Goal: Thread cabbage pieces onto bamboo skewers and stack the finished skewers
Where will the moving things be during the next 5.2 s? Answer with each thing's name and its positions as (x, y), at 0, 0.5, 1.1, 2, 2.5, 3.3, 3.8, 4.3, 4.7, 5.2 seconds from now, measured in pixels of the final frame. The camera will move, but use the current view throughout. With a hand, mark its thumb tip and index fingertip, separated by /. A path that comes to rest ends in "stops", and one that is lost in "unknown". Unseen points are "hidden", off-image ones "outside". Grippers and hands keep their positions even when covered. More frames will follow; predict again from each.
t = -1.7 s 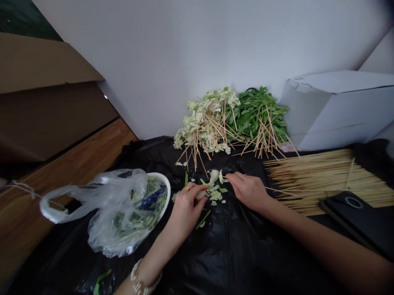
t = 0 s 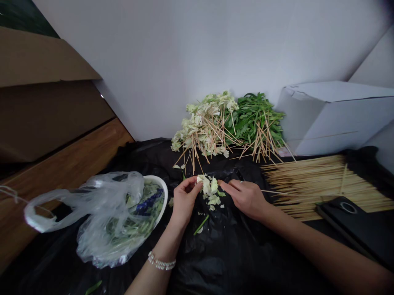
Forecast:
bamboo skewer with cabbage: (214, 185) (213, 185) (214, 186) (216, 178) (217, 177) (217, 177) (214, 184) stops
small pale green cabbage piece: hidden hidden hidden (214, 200) (215, 199) (211, 197) (198, 178) (202, 180) (204, 183) (205, 183)
left hand: (203, 183)/(201, 178) (200, 180)/(202, 177) (205, 182)/(204, 181) (206, 183)/(206, 182) (216, 203)/(214, 198) (212, 199)/(216, 196) (201, 182)/(196, 178) (204, 184)/(197, 177) (206, 186)/(201, 176) (201, 182)/(196, 176)

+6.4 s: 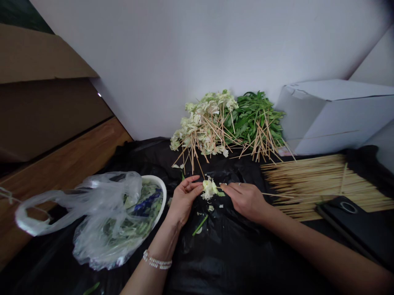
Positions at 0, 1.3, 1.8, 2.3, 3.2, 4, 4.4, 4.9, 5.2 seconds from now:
bamboo skewer with cabbage: (212, 188) (223, 152) (292, 91) (215, 89) (211, 97) hidden hidden hidden hidden
left hand: (206, 186)/(199, 177) (200, 181)/(197, 176) (226, 207)/(230, 209) (223, 207)/(227, 207) (234, 223)/(234, 221) (247, 247)/(247, 240) (245, 248)/(246, 240) (244, 248)/(243, 241) (245, 251)/(245, 249)
right hand: (232, 192)/(221, 188) (255, 159)/(248, 155) (285, 126)/(279, 129) (222, 113)/(219, 99) (221, 163)/(218, 166) (189, 183)/(186, 186) (174, 177)/(173, 175) (177, 192)/(175, 195) (176, 203)/(172, 204)

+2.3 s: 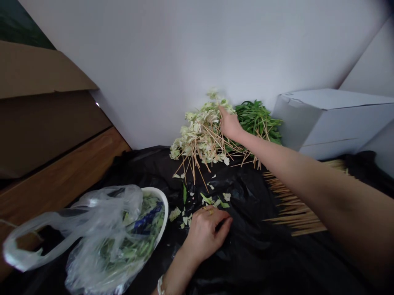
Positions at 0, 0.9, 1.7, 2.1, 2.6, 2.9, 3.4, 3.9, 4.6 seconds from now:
bamboo skewer with cabbage: (215, 100) (212, 108) hidden hidden hidden hidden hidden hidden hidden
left hand: (229, 220)/(234, 220) (242, 238)/(241, 236) (258, 266)/(257, 257) (256, 266)/(256, 257) (255, 267)/(253, 259) (256, 271)/(256, 268) outside (155, 277)/(162, 277) (97, 258)/(105, 254)
right hand: (222, 122)/(219, 109) (224, 173)/(222, 175) (193, 195)/(189, 199) (175, 187)/(174, 185) (179, 204)/(177, 208) (179, 217)/(175, 218) (229, 200)/(213, 205) (168, 228)/(163, 237) (157, 222)/(154, 228)

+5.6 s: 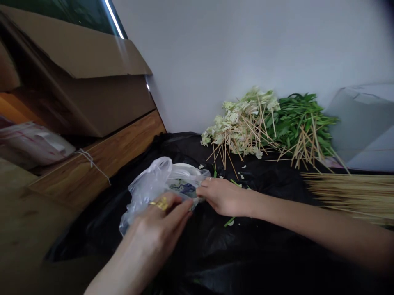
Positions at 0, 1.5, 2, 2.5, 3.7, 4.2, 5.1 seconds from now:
bamboo skewer with cabbage: hidden hidden hidden hidden hidden (314, 187) (260, 184)
clear plastic bag of green stems: (161, 190) (160, 206) (167, 213) (170, 206) (173, 194) stops
light green cabbage piece: hidden hidden hidden hidden (252, 183) (242, 178) (251, 183)
right hand: (209, 198)/(202, 201) (203, 207)/(192, 211) (219, 200)/(204, 201) (219, 187)/(204, 174) (307, 181)/(298, 182) (317, 187)/(319, 194) (281, 195)/(264, 183)

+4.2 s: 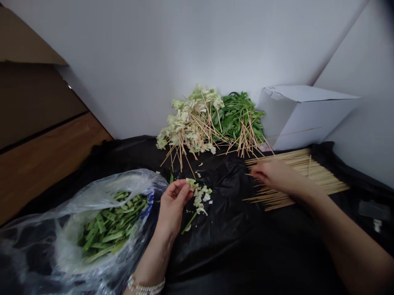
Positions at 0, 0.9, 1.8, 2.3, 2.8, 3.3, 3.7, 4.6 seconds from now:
bamboo skewer with cabbage: (254, 175) (209, 185) (210, 190) (210, 189) (218, 175) (216, 179) (215, 181) (209, 190)
light green cabbage piece: (191, 184) (200, 186) (205, 190) (200, 189) (215, 176) (213, 179) (211, 181) (206, 188)
whitish cabbage piece: hidden hidden hidden hidden (198, 199) (198, 200) (194, 184) (188, 181)
left hand: (193, 185)/(188, 183) (197, 189)/(195, 184) (203, 193)/(199, 189) (198, 189)/(196, 189) (204, 208)/(198, 195) (198, 205)/(202, 200) (194, 187)/(192, 184) (192, 187)/(186, 181)
right hand: (255, 174)/(257, 180) (226, 191)/(212, 182) (224, 196)/(211, 189) (224, 194)/(213, 188) (233, 179)/(224, 175) (231, 182)/(221, 178) (228, 186)/(219, 180) (225, 195)/(214, 189)

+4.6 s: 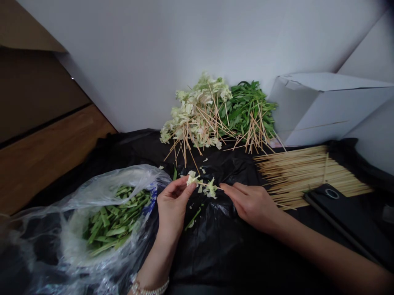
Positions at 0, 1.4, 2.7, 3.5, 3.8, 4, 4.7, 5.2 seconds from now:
bamboo skewer with cabbage: (215, 188) (214, 191) (222, 174) (214, 187) (214, 187) (214, 188) (221, 175) (221, 175)
whitish cabbage piece: (192, 178) (200, 183) (215, 170) hidden hidden hidden hidden hidden
left hand: (196, 184)/(190, 177) (199, 186)/(195, 182) (209, 196)/(212, 196) (199, 185)/(193, 183) (200, 185)/(195, 184) (198, 186)/(196, 185) (193, 184)/(196, 180) (205, 190)/(208, 190)
right hand: (231, 194)/(220, 187) (228, 195)/(219, 198) (235, 181)/(227, 180) (228, 192)/(219, 192) (228, 193)/(220, 194) (228, 194)/(221, 195) (234, 184)/(226, 184) (234, 182)/(227, 183)

